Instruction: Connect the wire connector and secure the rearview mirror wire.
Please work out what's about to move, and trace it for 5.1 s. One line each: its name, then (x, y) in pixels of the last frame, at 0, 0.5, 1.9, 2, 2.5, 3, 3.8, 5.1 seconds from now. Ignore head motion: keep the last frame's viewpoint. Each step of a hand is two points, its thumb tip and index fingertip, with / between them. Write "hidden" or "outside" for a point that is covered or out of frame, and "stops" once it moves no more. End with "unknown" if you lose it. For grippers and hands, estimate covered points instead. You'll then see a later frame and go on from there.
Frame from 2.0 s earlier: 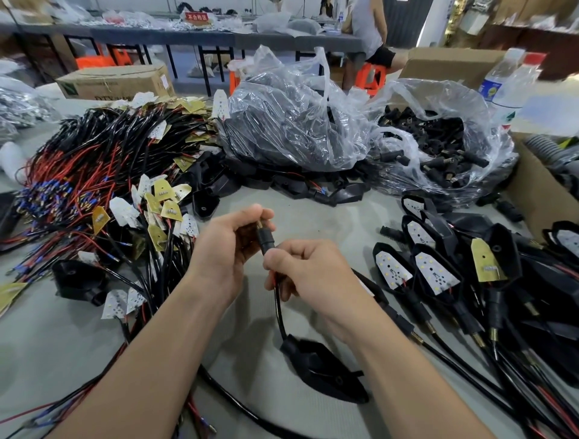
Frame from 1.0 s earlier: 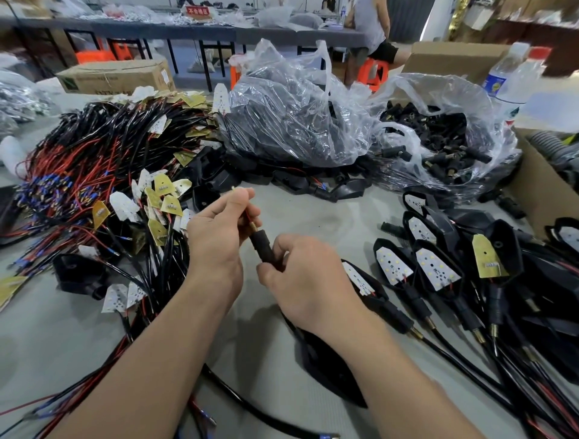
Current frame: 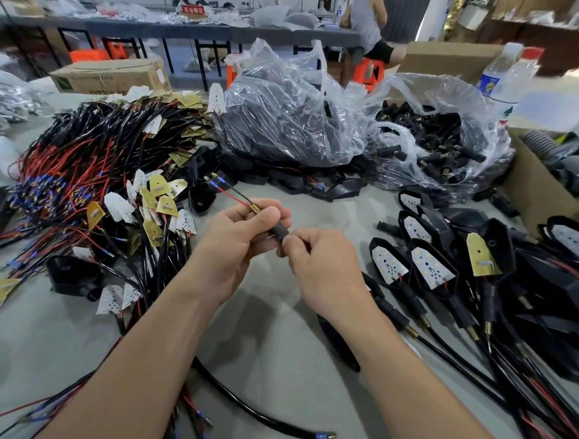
black mirror housing with LED board and wire: (338, 342) (336, 334) (289, 231) (299, 219) (298, 224) (302, 221) (293, 219) (276, 222)
black connector stem with brass tip: (276, 229) (269, 252) (351, 213) (363, 212) (373, 206) (386, 210) (367, 213) (330, 212)
left hand: (274, 212)/(279, 207) (245, 200)/(271, 209) (281, 227)/(299, 218) (283, 242)/(297, 208) (283, 219)/(290, 222) (293, 237)/(291, 202) (274, 214)/(279, 206) (271, 218)/(278, 216)
right hand: (286, 240)/(285, 261) (263, 262)/(270, 287) (321, 220)/(322, 216) (329, 214)/(332, 213) (330, 204)/(327, 220) (340, 202)/(333, 222) (315, 216)/(317, 220) (337, 217)/(330, 203)

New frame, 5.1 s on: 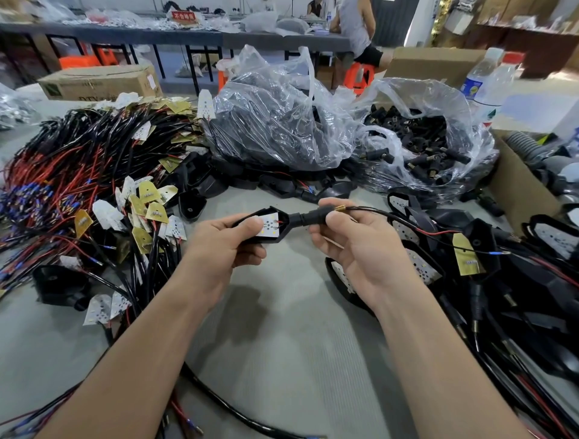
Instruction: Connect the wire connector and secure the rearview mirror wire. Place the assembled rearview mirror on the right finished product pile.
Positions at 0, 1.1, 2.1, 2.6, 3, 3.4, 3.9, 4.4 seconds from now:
black mirror housing with LED board and wire: (266, 226) (270, 227) (305, 201) (410, 205) (388, 232) stops
black connector stem with brass tip: (318, 215) (317, 219) (348, 207) (451, 233) hidden hidden hidden hidden
black and red wire with LED board: hidden hidden hidden hidden hidden hidden (162, 268) (241, 234)
left hand: (260, 222)/(268, 220) (264, 224)/(276, 220) (295, 193)/(305, 191) (394, 190)/(390, 196) (373, 247)/(379, 189) (293, 230)/(289, 233) (166, 229)/(157, 239) (231, 178)/(240, 187)
right hand: (325, 220)/(318, 207) (317, 235)/(315, 213) (531, 118)/(509, 119) (488, 266)/(464, 226) (419, 272)/(415, 261) (299, 250)/(281, 229) (225, 258)/(213, 257) (222, 271)/(214, 282)

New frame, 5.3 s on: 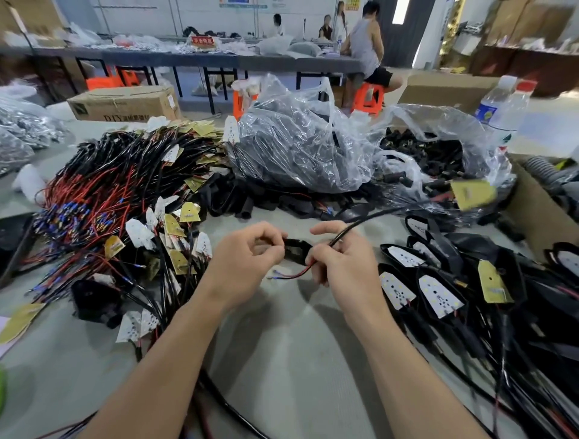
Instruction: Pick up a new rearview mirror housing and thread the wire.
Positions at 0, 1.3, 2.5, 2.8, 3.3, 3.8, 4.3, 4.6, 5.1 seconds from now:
black and red wire with LED board: (357, 223) (382, 208) (386, 214) (361, 212) (379, 226) (368, 231) (367, 224) (285, 209) (301, 228)
black plastic mirror housing: (297, 251) (290, 254) (300, 257) (296, 254) (305, 244) (332, 234) (333, 230) (370, 219) (369, 219)
left hand: (278, 251)/(282, 252) (283, 244)/(294, 258) (297, 255)/(306, 262) (294, 244)/(305, 264) (299, 261)/(313, 269) (282, 244)/(292, 266) (270, 244)/(254, 266) (214, 228)/(204, 252) (271, 253)/(269, 235)
right hand: (315, 257)/(310, 236) (352, 217)/(348, 219) (348, 225)/(348, 222) (320, 242)/(315, 239) (310, 244)/(315, 222) (322, 261)/(325, 228) (321, 232)/(335, 221) (371, 211)/(372, 209) (355, 229)/(365, 205)

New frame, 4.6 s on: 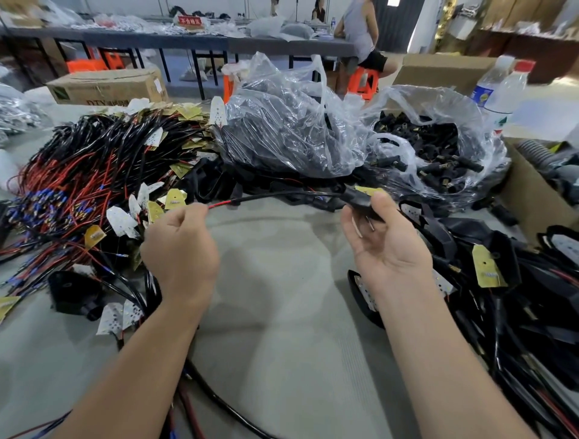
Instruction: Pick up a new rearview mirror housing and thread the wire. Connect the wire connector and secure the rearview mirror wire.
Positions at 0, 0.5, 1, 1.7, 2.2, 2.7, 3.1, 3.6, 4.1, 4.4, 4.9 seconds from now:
black and red wire with LED board: (276, 194) (292, 213) (288, 227) (260, 222) (270, 239) (311, 269) (307, 304) (283, 316) (286, 319) stops
black plastic mirror housing: (364, 203) (363, 202) (342, 218) (333, 230) (274, 354) (264, 394) (281, 409) (276, 410) stops
left hand: (201, 214)/(190, 240) (261, 240)/(260, 221) (274, 231)/(277, 224) (241, 208)/(262, 223) (283, 253)/(291, 258) (306, 298)/(318, 307) (289, 231)/(304, 238) (279, 241)/(285, 247) (292, 255)/(299, 256) stops
right hand: (365, 195)/(366, 193) (348, 213)/(359, 187) (337, 213)/(339, 201) (328, 236)/(326, 214) (278, 254)/(283, 276) (333, 209)/(322, 213) (297, 243)/(298, 265) (444, 183)/(450, 197) (445, 216)/(421, 223) (422, 209)/(417, 220) (371, 197)/(363, 196)

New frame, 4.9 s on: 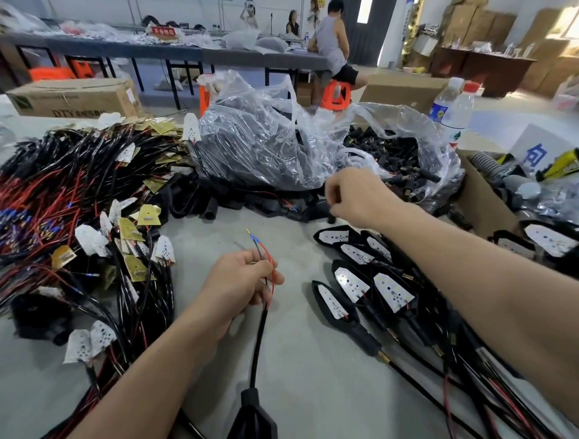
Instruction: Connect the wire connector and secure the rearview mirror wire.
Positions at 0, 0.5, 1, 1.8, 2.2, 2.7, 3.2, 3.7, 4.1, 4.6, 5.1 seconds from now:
black and red wire with LED board: (261, 330) (234, 345) (229, 349) (225, 348) (227, 342) (248, 322) (254, 323) (248, 311) (251, 306) (230, 304) (256, 301)
black plastic mirror housing: (252, 419) (245, 417) (246, 421) (246, 421) (245, 420) (250, 414) (252, 415) (249, 387) (250, 382) (232, 390) (250, 391)
black connector stem with brass tip: (331, 215) (284, 241) (305, 223) (295, 235) (289, 241) (295, 233) (282, 246) (274, 252) (281, 249) (268, 260) (294, 245)
left hand: (266, 269)/(274, 270) (257, 257)/(258, 246) (260, 252)/(273, 237) (260, 251)/(267, 239) (266, 253)/(265, 238) (267, 261)/(269, 259) (278, 264)/(275, 261) (277, 262)/(278, 252) (276, 256)/(278, 255) (242, 255)/(245, 232) (238, 234)/(248, 217)
right hand: (340, 208)/(333, 208) (284, 243)/(295, 225) (309, 220)/(309, 211) (297, 235)/(301, 223) (291, 241)/(294, 226) (295, 236)/(304, 222) (297, 224)/(283, 233) (326, 218)/(309, 223) (299, 231)/(287, 239) (279, 250)/(281, 248) (310, 229)/(303, 233)

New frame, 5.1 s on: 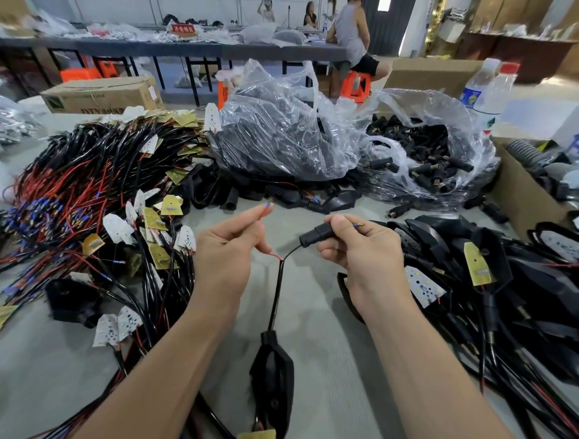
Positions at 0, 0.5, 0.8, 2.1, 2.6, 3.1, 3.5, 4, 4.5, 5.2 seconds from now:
black and red wire with LED board: (278, 291) (294, 295) (293, 296) (286, 295) (286, 293) (291, 293) (293, 293) (296, 298) (300, 302) (298, 304)
black plastic mirror housing: (272, 382) (281, 385) (281, 383) (279, 385) (279, 386) (280, 385) (281, 384) (282, 386) (288, 393) (289, 393)
left hand: (260, 224)/(270, 206) (281, 224)/(300, 225) (278, 225)/(279, 230) (283, 235)/(287, 231) (282, 235)/(289, 236) (286, 239)/(293, 236) (291, 246)/(297, 243) (294, 251)/(303, 249) (301, 248)/(301, 239) (292, 254)/(291, 235)
right hand: (333, 219)/(326, 223) (338, 220)/(331, 221) (338, 218)/(331, 219) (328, 222)/(320, 220) (329, 224)/(321, 222) (335, 222)/(327, 221) (336, 219)/(328, 219) (332, 221)/(325, 222) (329, 218)/(328, 222) (321, 224)/(322, 220)

